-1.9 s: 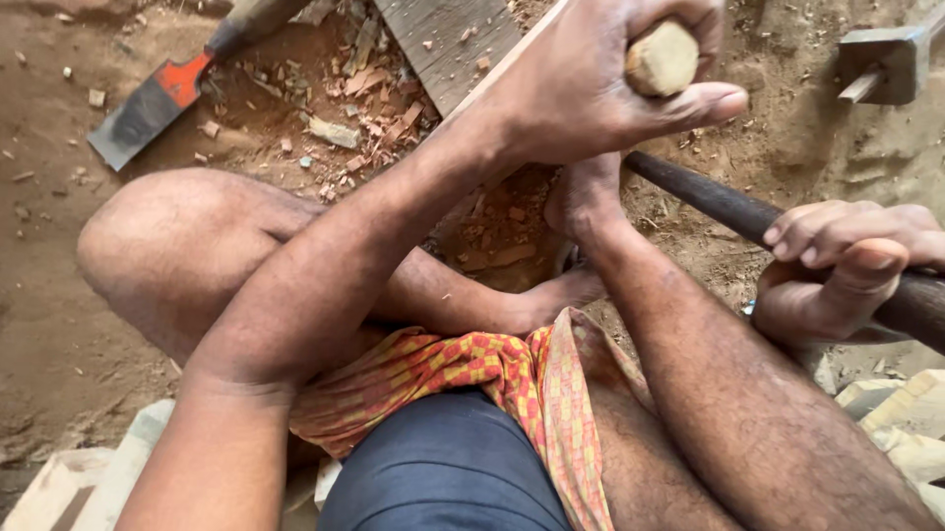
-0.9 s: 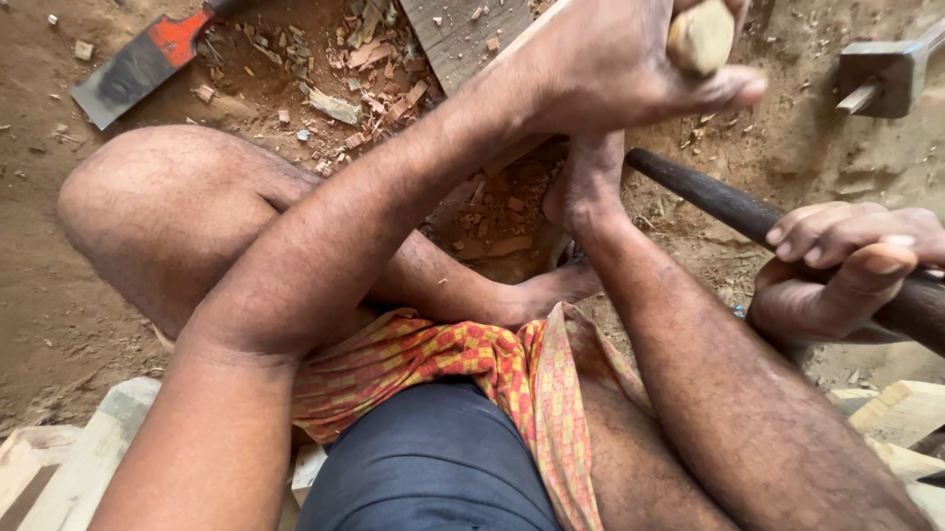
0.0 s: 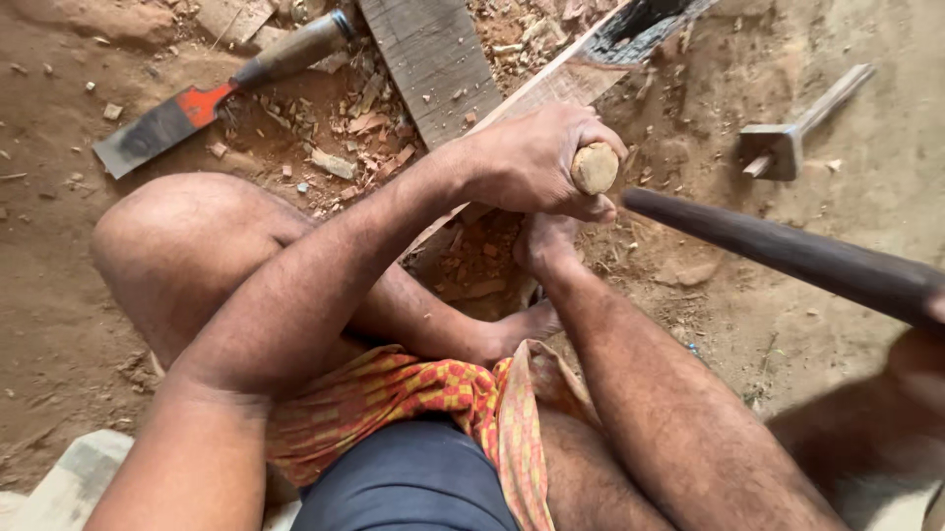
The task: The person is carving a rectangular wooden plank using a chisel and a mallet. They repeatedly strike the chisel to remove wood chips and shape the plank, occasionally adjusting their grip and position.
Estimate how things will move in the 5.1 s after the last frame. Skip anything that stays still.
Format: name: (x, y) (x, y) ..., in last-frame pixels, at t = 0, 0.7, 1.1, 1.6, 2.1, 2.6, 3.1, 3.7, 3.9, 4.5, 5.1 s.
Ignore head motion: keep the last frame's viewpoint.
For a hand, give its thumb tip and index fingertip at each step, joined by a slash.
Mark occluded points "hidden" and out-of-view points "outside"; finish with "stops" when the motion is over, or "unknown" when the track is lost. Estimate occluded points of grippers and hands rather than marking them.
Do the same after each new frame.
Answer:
narrow chisel with pale wooden handle: (594, 170) (533, 179) (517, 173) (545, 158) (458, 211) (483, 217) (573, 92) (552, 95) (517, 103) (616, 108) (623, 98)
iron-headed adze mallet with dark handle: (842, 270) (690, 283) (658, 265) (673, 290) (686, 302) (696, 293) (708, 301) (727, 333) (744, 324) (821, 325) (826, 320)
left hand: (606, 219)/(602, 180) (541, 221)/(560, 179) (521, 212)/(533, 173) (579, 191)/(559, 181) (497, 233)/(473, 246) (546, 197)/(514, 210) (613, 95)/(602, 83) (599, 111)/(574, 96) (574, 141)/(543, 113) (673, 152)/(625, 122) (674, 136)/(633, 99)
right hand: (540, 179)/(540, 178) (538, 218)/(550, 185) (575, 230)/(583, 197) (592, 218)/(598, 186) (521, 152)/(535, 122) (528, 152)/(540, 122) (634, 209)/(634, 175) (530, 156)/(547, 126) (526, 154)/(537, 124) (541, 160)/(528, 150) (550, 161)/(531, 152)

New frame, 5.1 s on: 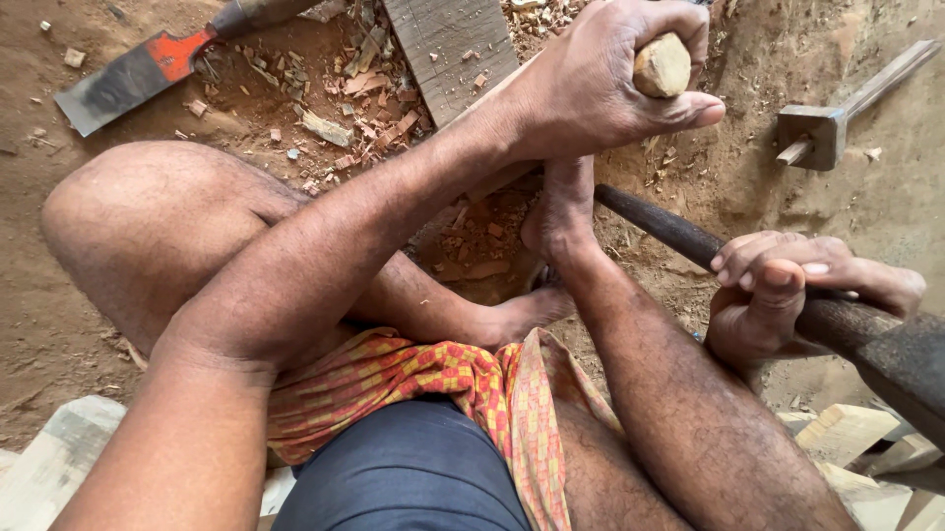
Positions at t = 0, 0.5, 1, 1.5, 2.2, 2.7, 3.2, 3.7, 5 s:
narrow chisel with pale wooden handle: (661, 68) (660, 68) (668, 86) (648, 93) (589, 180) (591, 165) (586, 156) hidden (592, 181)
iron-headed adze mallet with dark handle: (856, 332) (848, 336) (848, 334) (867, 299) (927, 258) outside (822, 206) (674, 206) (779, 246)
left hand: (717, 118)/(673, 70) (716, 111)/(673, 69) (728, 116)/(686, 75) (680, 132)/(651, 93) (608, 219)/(618, 181) (588, 190)/(595, 172) (579, 186)/(621, 154) (559, 185)/(605, 163) (597, 175)/(572, 158)
right hand: (568, 136)/(547, 121) (571, 138)/(545, 125) (566, 131)/(555, 117) (566, 130)/(563, 122) (550, 144)/(546, 135) (539, 151)/(539, 142) (573, 193)/(594, 160) (549, 181)/(558, 153) (568, 127)/(555, 79)

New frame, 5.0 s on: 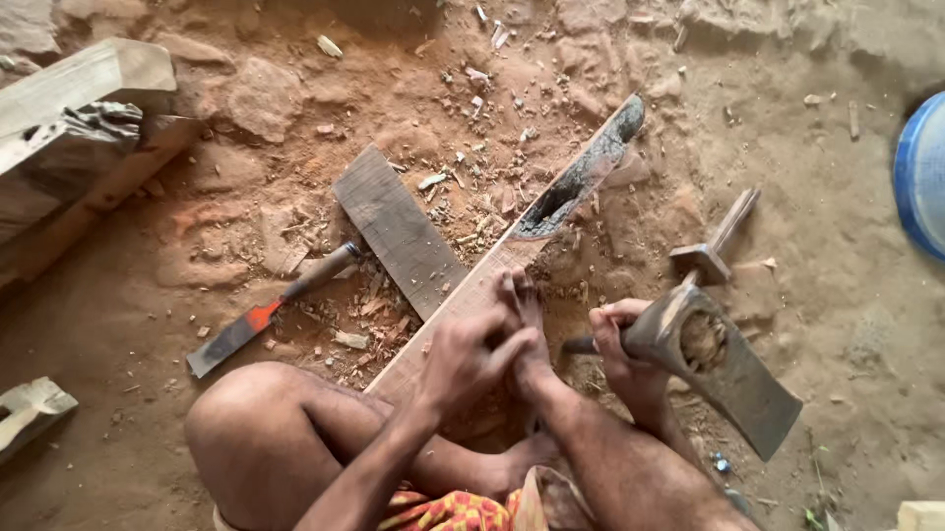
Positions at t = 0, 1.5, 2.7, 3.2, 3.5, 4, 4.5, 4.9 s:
narrow chisel with pale wooden handle: (496, 336) hidden (351, 331) stops
iron-headed adze mallet with dark handle: (701, 354) (694, 374) (680, 376) (688, 373) (693, 376) (692, 374) (690, 372) (702, 365)
left hand: (531, 335)/(514, 328) (549, 248)/(534, 250) (439, 308)/(413, 272) (446, 340)/(442, 284) (457, 334)/(444, 279) (444, 331)/(447, 284) (443, 329)/(445, 275) (437, 330)/(449, 276)
right hand: (515, 309)/(500, 281) (603, 338)/(617, 328) (593, 347)/(609, 306) (589, 339)/(603, 332) (589, 336)/(602, 336) (586, 335)/(594, 343) (587, 335)/(593, 341) (597, 339)/(614, 329)

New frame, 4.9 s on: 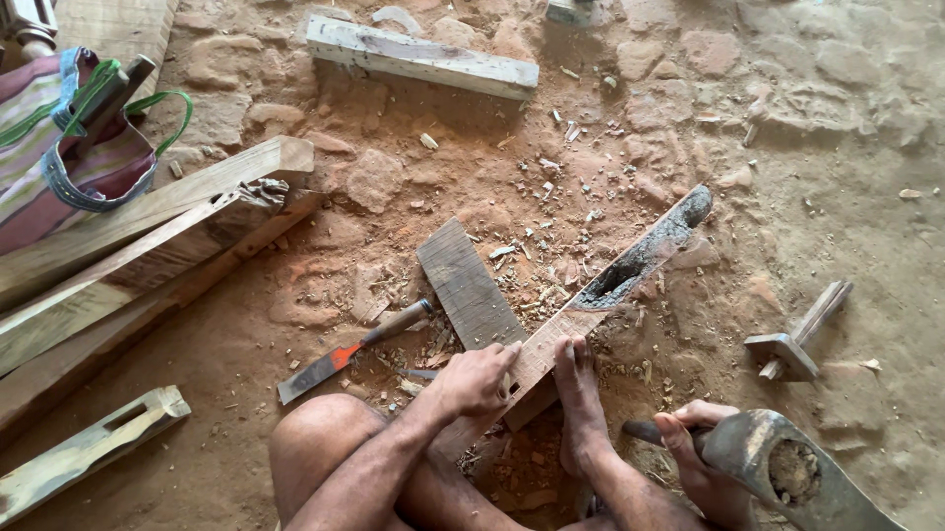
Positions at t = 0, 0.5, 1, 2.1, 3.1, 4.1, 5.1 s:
narrow chisel with pale wooden handle: (425, 373) (425, 373) hidden hidden (567, 394) (589, 457) (607, 448)
iron-headed adze mallet with dark handle: (786, 469) (789, 464) (785, 475) (774, 467) (768, 508) outside outside
left hand: (498, 397)/(514, 345) (502, 372)/(512, 350) (525, 394)/(516, 347) (506, 406)/(510, 347) (611, 429)/(586, 400) (636, 522)/(616, 482) (660, 500)/(629, 447)
right hand: (663, 425)/(682, 416) (670, 423)/(695, 415) (668, 432)/(693, 422) (653, 416)/(663, 417) (644, 436)/(666, 426) (620, 464)/(646, 446) (617, 484)/(674, 439)

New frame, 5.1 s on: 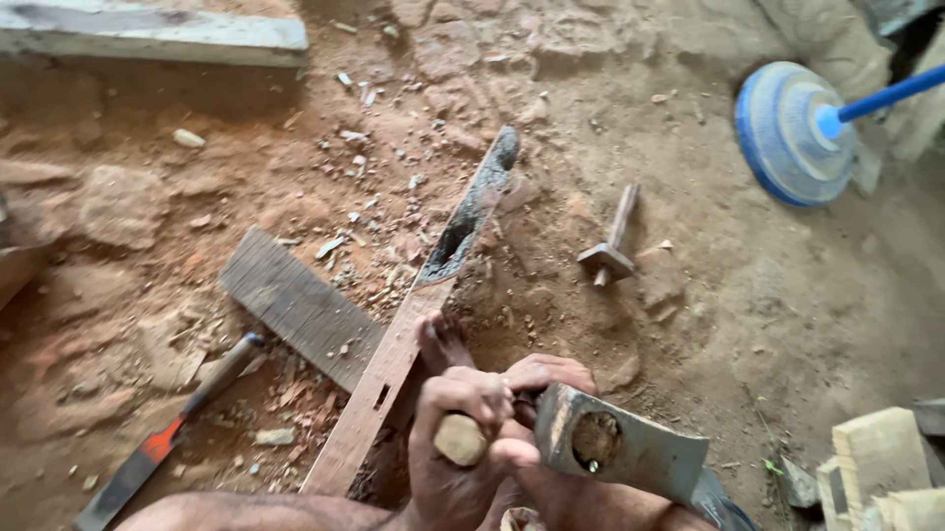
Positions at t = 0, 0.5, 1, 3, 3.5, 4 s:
narrow chisel with pale wooden handle: (464, 435) (431, 422) (297, 398) hidden hidden (392, 379)
iron-headed adze mallet with dark handle: (610, 444) (623, 443) (639, 433) (684, 384) (688, 383) (677, 381)
left hand: (526, 460)/(489, 416) (457, 441)/(425, 392) (380, 368)/(345, 358) unknown
right hand: (493, 449)/(530, 384) (500, 448)/(484, 413) (422, 331)/(415, 309) (435, 340)/(472, 316) (432, 357)/(470, 310) (423, 351)/(462, 318)

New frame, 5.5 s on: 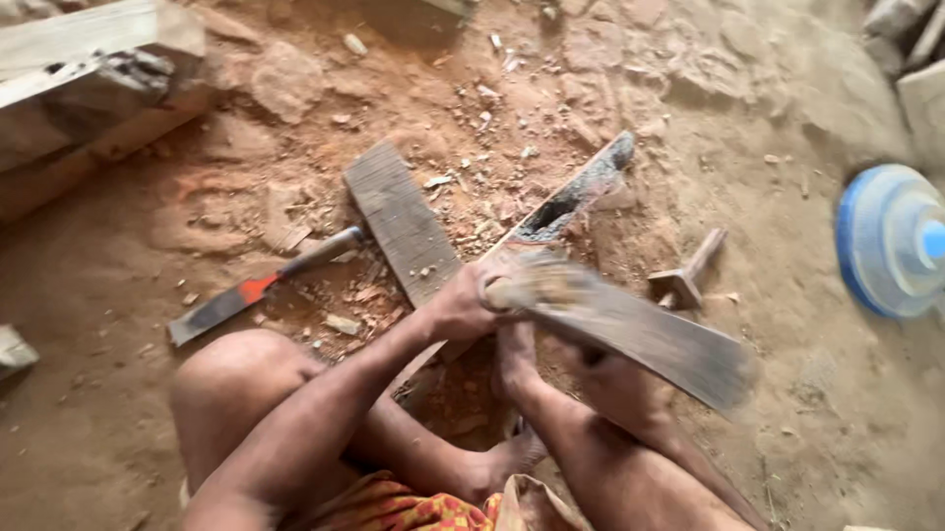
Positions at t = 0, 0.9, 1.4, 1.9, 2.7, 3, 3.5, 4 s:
narrow chisel with pale wooden handle: (493, 286) (492, 316) (482, 299) (421, 261) (411, 273) (407, 273) (438, 300) (465, 320)
iron-headed adze mallet with dark handle: (605, 322) (679, 375) (683, 379) (715, 404) (708, 422) (697, 425) (672, 371) (602, 412)
left hand: (526, 307)/(528, 290) (530, 349)/(516, 328) (525, 335)/(514, 331) (430, 224)/(424, 238) (413, 224)/(410, 237) (406, 223)/(397, 242) (482, 292)/(467, 299) (503, 322)/(501, 300)
right hand: (519, 301)/(500, 292) (575, 341)/(593, 341) (583, 339)/(599, 344) (494, 308)/(493, 286) (492, 317)/(491, 282) (501, 324)/(487, 280) (511, 326)/(504, 285) (544, 351)/(558, 312)

